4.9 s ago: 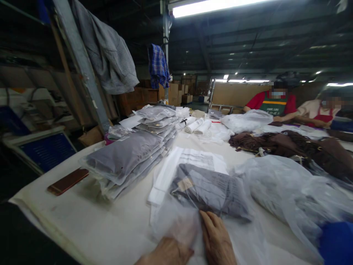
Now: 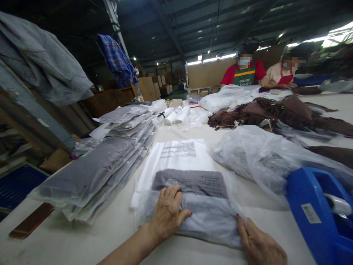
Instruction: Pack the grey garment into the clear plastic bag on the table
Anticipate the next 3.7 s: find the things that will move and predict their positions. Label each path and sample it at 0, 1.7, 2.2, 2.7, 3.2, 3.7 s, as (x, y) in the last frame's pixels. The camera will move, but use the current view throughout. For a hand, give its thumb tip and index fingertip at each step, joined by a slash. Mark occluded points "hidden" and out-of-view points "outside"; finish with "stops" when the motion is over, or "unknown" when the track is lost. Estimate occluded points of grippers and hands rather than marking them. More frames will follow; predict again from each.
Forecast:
clear plastic bag: (190, 212) (182, 207) (183, 210) stops
left hand: (187, 210)/(184, 199) (186, 205)/(201, 202) stops
right hand: (259, 236)/(238, 219) outside unknown

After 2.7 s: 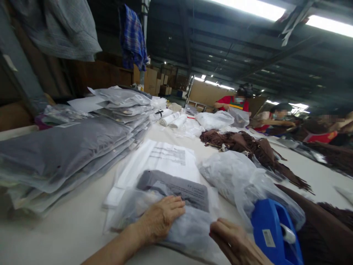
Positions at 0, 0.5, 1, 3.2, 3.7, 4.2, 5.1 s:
clear plastic bag: (168, 217) (167, 215) (167, 216) hidden hidden (166, 212) (167, 209)
right hand: (212, 232)/(214, 245) (201, 208)/(204, 215) (201, 209)/(200, 201) unknown

